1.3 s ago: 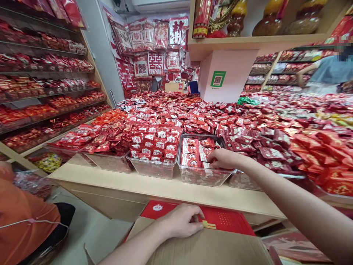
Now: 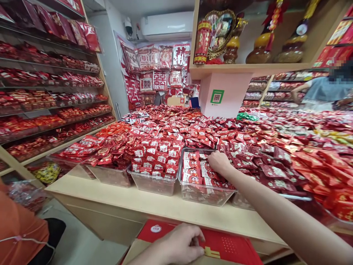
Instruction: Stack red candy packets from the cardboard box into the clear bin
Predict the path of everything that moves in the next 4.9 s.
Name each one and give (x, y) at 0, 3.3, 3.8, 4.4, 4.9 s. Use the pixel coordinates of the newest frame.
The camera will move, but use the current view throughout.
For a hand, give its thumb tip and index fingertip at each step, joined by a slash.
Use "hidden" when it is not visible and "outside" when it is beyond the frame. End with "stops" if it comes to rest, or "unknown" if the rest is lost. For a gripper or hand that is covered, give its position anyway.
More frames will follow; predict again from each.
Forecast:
red and white candy packet: hidden hidden hidden (194, 234) (194, 221)
left hand: (201, 253)/(204, 245) (196, 245)/(196, 237) (195, 246)/(195, 236) (187, 205)/(205, 219) (191, 204)/(204, 219)

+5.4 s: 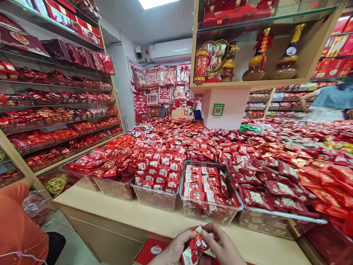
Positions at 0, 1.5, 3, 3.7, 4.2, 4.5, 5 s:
red and white candy packet: (199, 239) (203, 233) (202, 242) (203, 235) (205, 163) (198, 162) (196, 165)
red and white candy packet: hidden (190, 219) (190, 226) (188, 220) (188, 223) (190, 227) (191, 228)
left hand: (196, 230)/(207, 244) (197, 224)/(195, 214) (202, 237)/(198, 221) (196, 231)/(194, 224) (198, 235)/(196, 227) (198, 240)/(197, 228) (199, 243)/(199, 228)
right hand: (202, 232)/(201, 234) (208, 234)/(207, 236) (201, 254)/(199, 243) (206, 242)/(203, 237) (210, 167)/(211, 162) (203, 163)/(201, 159) (202, 162)/(199, 161)

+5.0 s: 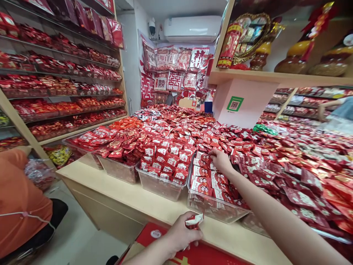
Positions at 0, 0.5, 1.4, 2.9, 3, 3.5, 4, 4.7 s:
red and white candy packet: (194, 220) (195, 222) (197, 225) (198, 228) (198, 229) stops
left hand: (202, 236)/(202, 221) (204, 238)/(203, 223) (204, 243)/(204, 228) (205, 247)/(206, 233) (205, 247)/(206, 233) (205, 249)/(206, 234) stops
right hand: (211, 156)/(208, 155) (203, 158)/(204, 157) (197, 160)/(196, 155) (208, 178)/(207, 178) (208, 177)/(208, 176) (204, 172)/(204, 169) (207, 169)/(206, 168) (197, 172)/(197, 169)

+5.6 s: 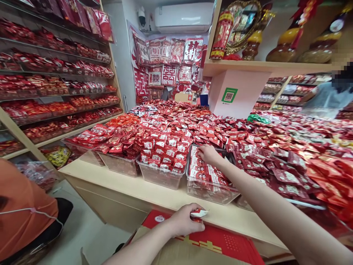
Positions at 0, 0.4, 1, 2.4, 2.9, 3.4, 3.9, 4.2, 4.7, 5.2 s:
red and white candy packet: (199, 213) (200, 208) (216, 213) (213, 211) (214, 207) (208, 214) (223, 164) (214, 156) stops
red and white candy packet: hidden (189, 226) (192, 225) hidden hidden hidden (189, 224) (191, 220) (195, 214) (196, 216)
left hand: (203, 230)/(205, 216) (207, 223)/(207, 213) (205, 208)/(209, 205) (210, 216)/(210, 206) (211, 215)/(206, 216) (210, 218)/(207, 220) (204, 208)/(204, 210) (206, 212)/(204, 212) (210, 218)/(207, 216) (212, 222)/(208, 219)
right hand: (199, 153)/(198, 151) (212, 181)/(207, 176) (224, 210)/(226, 218) (220, 214)/(220, 202) (218, 213)/(217, 204) (210, 223)/(212, 209) (233, 171)/(228, 165) (222, 159)/(217, 159) (220, 157)/(220, 158) (214, 161)/(215, 163)

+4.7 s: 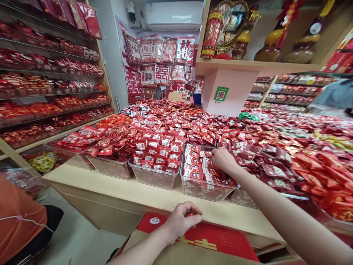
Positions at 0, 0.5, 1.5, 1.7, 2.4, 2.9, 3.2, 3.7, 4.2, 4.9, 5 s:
red and white candy packet: (189, 214) (191, 217) (191, 220) (191, 220) (192, 222) (191, 222) (192, 222) (193, 219) (192, 225) (205, 203) (202, 202)
left hand: (204, 218)/(201, 216) (206, 221)/(202, 218) (203, 225)/(203, 222) (203, 227)/(204, 223) (204, 229)/(205, 224) (203, 230)/(205, 225) (204, 230)/(205, 225) (203, 228)/(204, 220) (198, 230)/(202, 199) (194, 199)/(197, 200) (191, 195)/(198, 199)
right hand: (213, 155)/(213, 157) (207, 159)/(209, 161) (206, 161)/(205, 159) (206, 158)/(204, 157) (203, 156)/(199, 156) (209, 160)/(208, 159) (208, 163)/(210, 162) (210, 165)/(210, 158) (209, 190)/(204, 181) (215, 209)/(210, 208) (215, 211)/(209, 208)

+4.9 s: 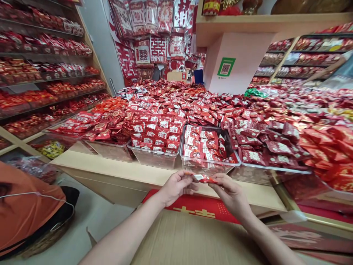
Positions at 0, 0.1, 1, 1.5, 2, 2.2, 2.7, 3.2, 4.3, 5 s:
red and white candy packet: (204, 179) (200, 179) (201, 183) (200, 186) (221, 141) (208, 134) (208, 140) (207, 143) (205, 138) (206, 138)
left hand: (192, 176)/(195, 176) (190, 172)/(196, 176) (198, 187)/(195, 171) (199, 187)/(196, 179) (205, 150)/(209, 143) (206, 145)/(203, 139) (210, 149)/(201, 145) (209, 149)/(206, 144) (195, 148)/(194, 146) (195, 147)/(196, 147)
right hand: (213, 184)/(208, 183) (213, 186)/(207, 184) (208, 193)/(206, 179) (209, 187)/(206, 185) (229, 144)/(223, 143) (218, 139)/(213, 140) (205, 148)/(206, 146) (211, 145)/(209, 143) (207, 143)/(208, 145) (211, 140)/(212, 140)

